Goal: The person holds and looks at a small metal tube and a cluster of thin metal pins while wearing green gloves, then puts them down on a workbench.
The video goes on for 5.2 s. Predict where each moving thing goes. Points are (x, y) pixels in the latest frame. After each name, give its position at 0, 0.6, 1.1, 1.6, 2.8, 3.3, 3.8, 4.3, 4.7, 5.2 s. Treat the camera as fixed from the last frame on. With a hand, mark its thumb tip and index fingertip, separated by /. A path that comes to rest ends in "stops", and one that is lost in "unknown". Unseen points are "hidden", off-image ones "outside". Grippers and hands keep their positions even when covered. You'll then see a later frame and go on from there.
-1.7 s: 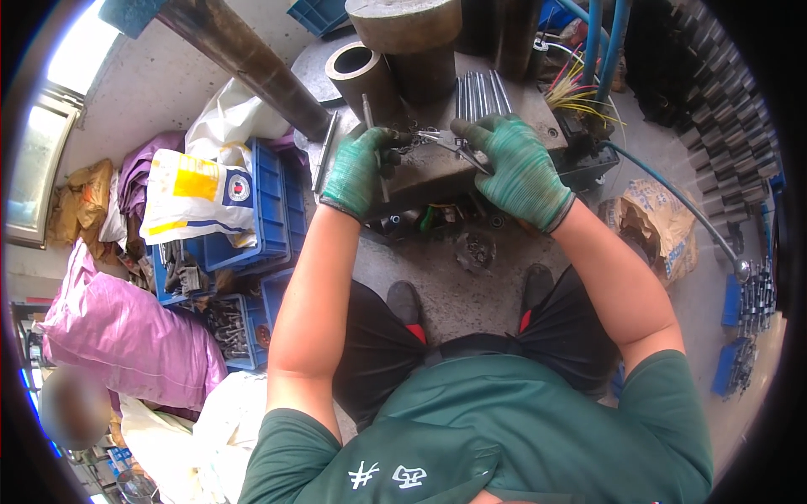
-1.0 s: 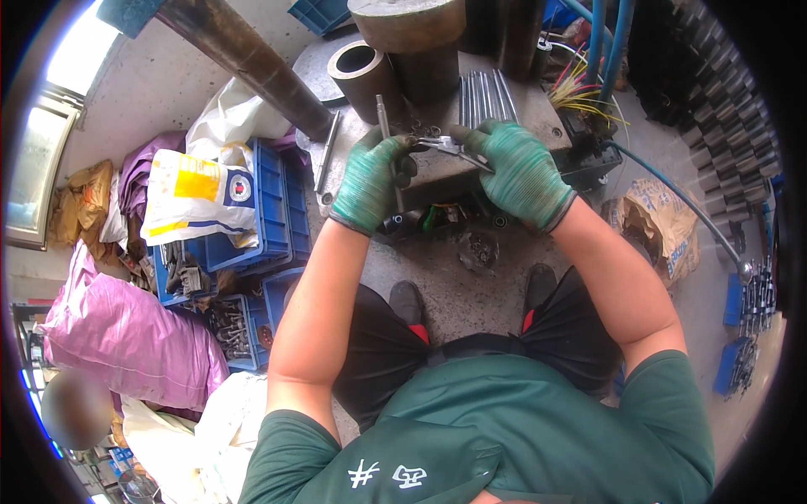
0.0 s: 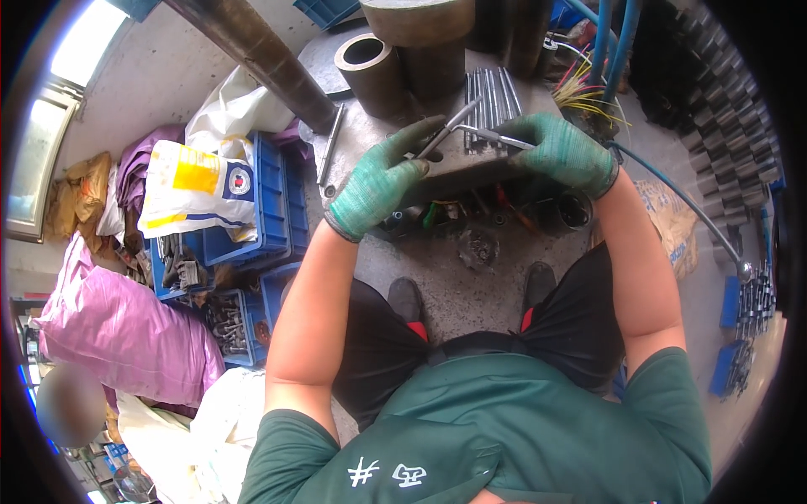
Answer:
bent-nose circlip pliers: (497, 137) (476, 165) (461, 170) (439, 185) (470, 121) (448, 153) (448, 152) (471, 129) (476, 171) (472, 170)
thin steel shaft: (443, 134) (446, 141) (427, 123) (342, 111) (381, 150) (374, 157) (372, 152) (405, 140) (428, 164) (425, 169)
left hand: (422, 170)/(436, 133) (416, 157)/(444, 131) (395, 139)/(431, 117) (347, 124)/(353, 95) (408, 157)/(409, 156) (391, 141)/(392, 148) (393, 142)/(397, 144) (396, 154)/(402, 134) (414, 163)/(428, 148) (418, 166)/(434, 155)
right hand: (511, 164)/(491, 141) (497, 189)/(470, 162) (472, 195)/(453, 180) (455, 190)/(451, 171) (487, 157)/(475, 102) (483, 165)/(447, 131) (481, 163)/(451, 135) (489, 152)/(469, 120) (501, 182)/(468, 150) (503, 188)/(469, 156)

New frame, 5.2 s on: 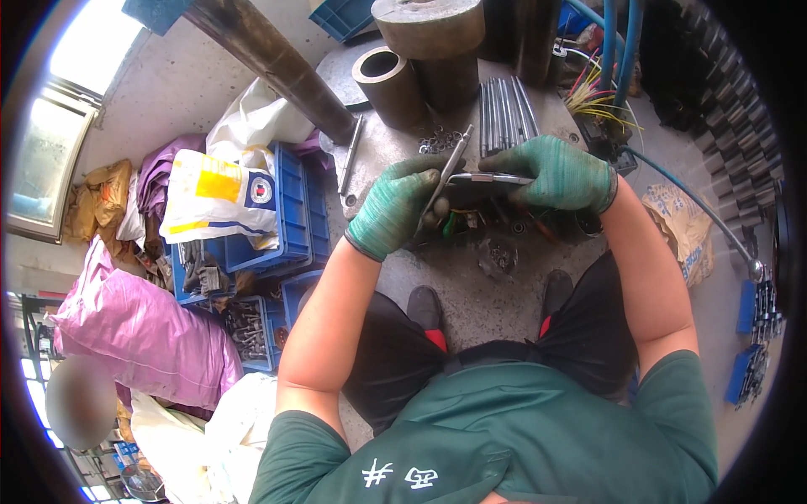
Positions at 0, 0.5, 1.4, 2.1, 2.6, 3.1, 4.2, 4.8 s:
bent-nose circlip pliers: (489, 178) (493, 144) (537, 102) (480, 143) (516, 129) (510, 121) (471, 157) (502, 150)
thin steel shaft: (444, 178) (413, 146) (358, 138) (355, 151) stops
thin steel shaft: hidden hidden hidden (436, 157) (423, 146) (409, 135) (406, 151) (436, 155)
left hand: (438, 174)/(453, 164) (413, 160)/(422, 149) (363, 152)/(363, 140) (433, 137)/(441, 135) (425, 151)/(421, 134) (419, 142)/(414, 132) (420, 147)/(424, 144) (440, 162)/(436, 143)
right hand: (519, 195)/(487, 164) (509, 178)/(487, 155) (550, 117)/(552, 101) (472, 176)/(462, 138) (497, 145)/(491, 127) (497, 152)/(491, 126) (506, 172)/(475, 139) (518, 167)/(494, 134)

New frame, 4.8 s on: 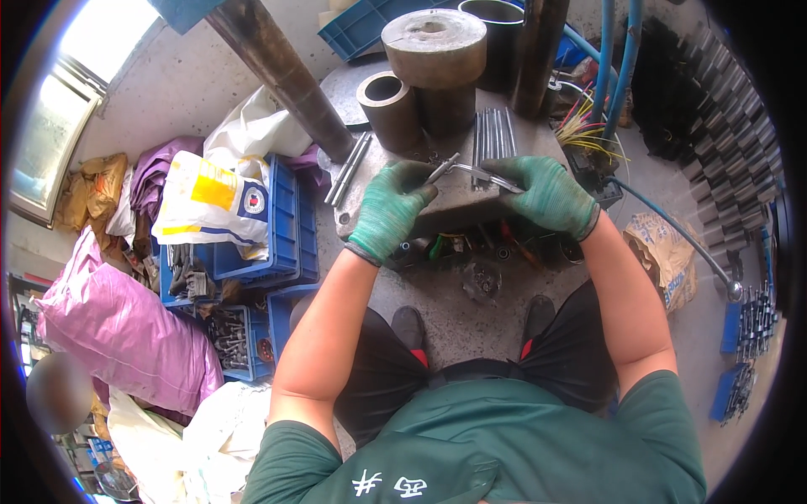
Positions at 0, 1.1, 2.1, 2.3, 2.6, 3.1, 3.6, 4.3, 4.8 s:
bent-nose circlip pliers: (493, 179) (480, 200) (468, 200) (445, 220) (445, 205) (508, 151) (530, 140) (518, 152) (505, 154)
thin steel shaft: (430, 180) (456, 178) (395, 144) (370, 140) (351, 146) (427, 168) (452, 167) (424, 152) (428, 154)
left hand: (433, 187)/(431, 168) (430, 190)/(453, 172) (380, 163)/(402, 136) (369, 158)/(385, 132) (366, 158)/(366, 144) (428, 183)/(428, 166) (443, 175)/(445, 163) (428, 165)/(424, 154) (418, 173)/(419, 153)
right hand: (508, 195)/(487, 163) (502, 222)/(474, 195) (484, 212)/(471, 187) (463, 228)/(458, 203) (465, 220)/(457, 191) (501, 176)/(495, 153) (512, 166)/(508, 148) (506, 169)/(497, 149) (503, 183)/(497, 143)

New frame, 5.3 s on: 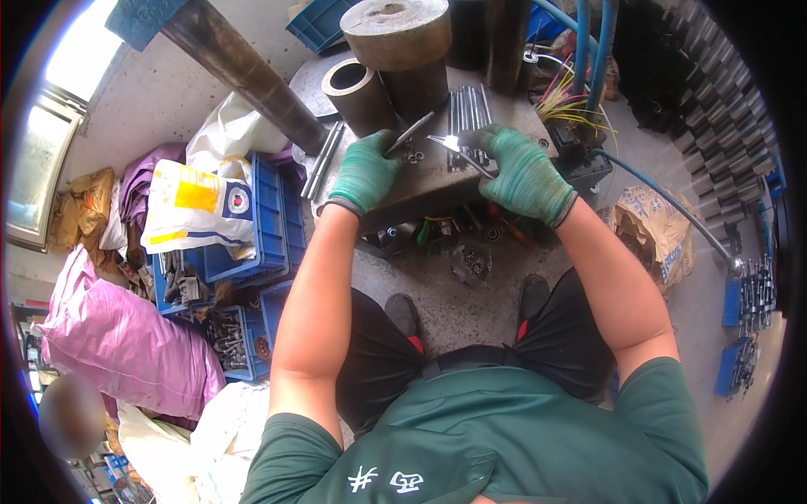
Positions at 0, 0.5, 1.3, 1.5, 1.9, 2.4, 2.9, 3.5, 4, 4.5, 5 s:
bent-nose circlip pliers: (460, 151) (462, 157) (446, 157) (445, 155) (441, 155) (480, 128) (470, 169) (461, 160) (493, 108) (524, 94) (466, 150)
thin steel shaft: (398, 142) (401, 138) (381, 137) (380, 141) (375, 141) (404, 140) (419, 162) (395, 163) (334, 157) (333, 162) (332, 167)
thin steel shaft: hidden hidden hidden hidden hidden hidden hidden hidden hidden (510, 113) (385, 158)
left hand: (397, 155)/(397, 139) (392, 154)/(395, 141) (396, 142)/(401, 143) (399, 142)/(396, 143) (397, 139)/(396, 144) (395, 152)/(404, 136) (410, 165)/(423, 150) (385, 150)/(408, 147) (333, 173)/(339, 152) (361, 153)/(357, 142) (396, 143)/(404, 141)
right hand: (489, 178)/(465, 139) (495, 181)/(466, 147) (483, 172)/(446, 141) (482, 173)/(446, 142) (480, 171)/(444, 142) (489, 142)/(474, 114) (484, 181)/(463, 154) (476, 186)/(455, 158) (498, 128)/(504, 107) (513, 116)/(516, 103) (448, 169)/(446, 135)

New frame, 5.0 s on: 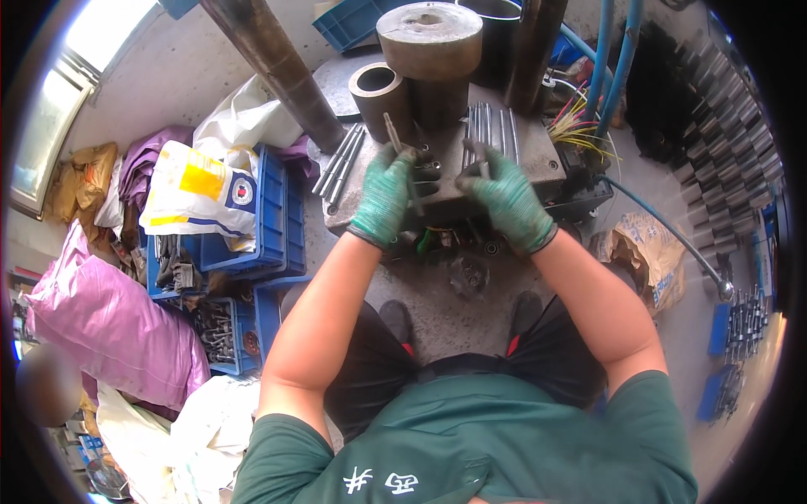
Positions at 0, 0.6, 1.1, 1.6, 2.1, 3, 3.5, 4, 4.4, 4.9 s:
bent-nose circlip pliers: (483, 164) (538, 138) (534, 139) (491, 150) (471, 164) (461, 169) (488, 159) (499, 160) (481, 184) (478, 186)
thin steel shaft: (403, 164) (430, 166) (420, 157) (406, 145) (400, 157) (404, 163) (425, 155) (449, 151) (452, 161) (450, 150)
left hand: (416, 150)/(422, 149) (427, 171)/(431, 156) (420, 167)/(419, 151) (418, 152)/(412, 147) (416, 149)/(415, 147) (417, 154)/(419, 155) (421, 165)/(427, 150) (430, 185)/(443, 154) (426, 172)/(447, 155) (418, 167)/(440, 143)
right hand: (465, 180)/(465, 147) (518, 139)/(515, 128) (515, 142)/(510, 130) (490, 183)/(490, 138) (503, 188)/(476, 148) (495, 184)/(464, 154) (501, 172)/(484, 143) (512, 187)/(490, 158) (500, 207)/(475, 180) (486, 205)/(465, 167)

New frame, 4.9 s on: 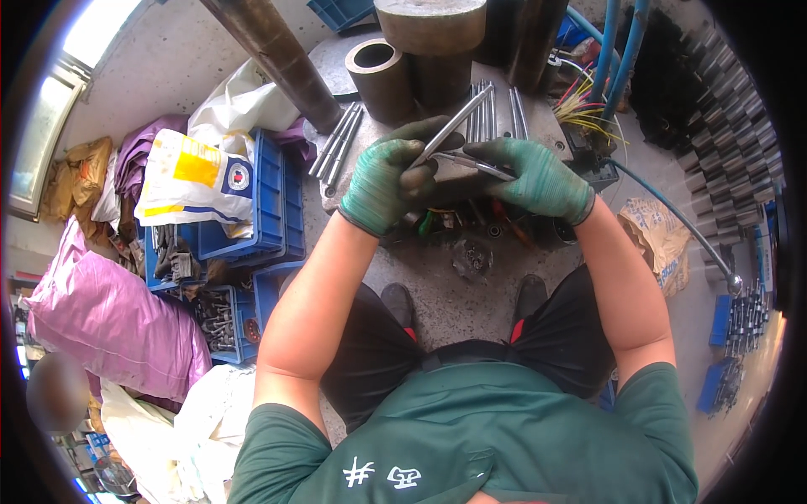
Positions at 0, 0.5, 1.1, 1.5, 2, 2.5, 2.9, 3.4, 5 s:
bent-nose circlip pliers: (479, 165) (476, 167) (437, 198) (443, 186) (511, 129) (530, 124) (521, 127) (513, 124) (496, 125)
thin steel shaft: (449, 129) (403, 117) (389, 109) (380, 122) (436, 151) (434, 150) (439, 144) (407, 123) (415, 125)
left hand: (416, 146)/(439, 122) (376, 128)/(411, 105) (391, 128)/(401, 108) (394, 143)/(397, 122) (426, 157)/(432, 144) (430, 155)/(432, 140) (429, 153)/(426, 138) (412, 136)/(406, 126) (406, 136)/(413, 122)
right hand: (489, 185)/(465, 145) (487, 186)/(477, 162) (464, 205)/(454, 181) (458, 192)/(452, 173) (488, 150)/(495, 133) (502, 143)/(506, 127) (495, 146)/(499, 133) (497, 143)/(499, 127) (496, 147)/(487, 114)

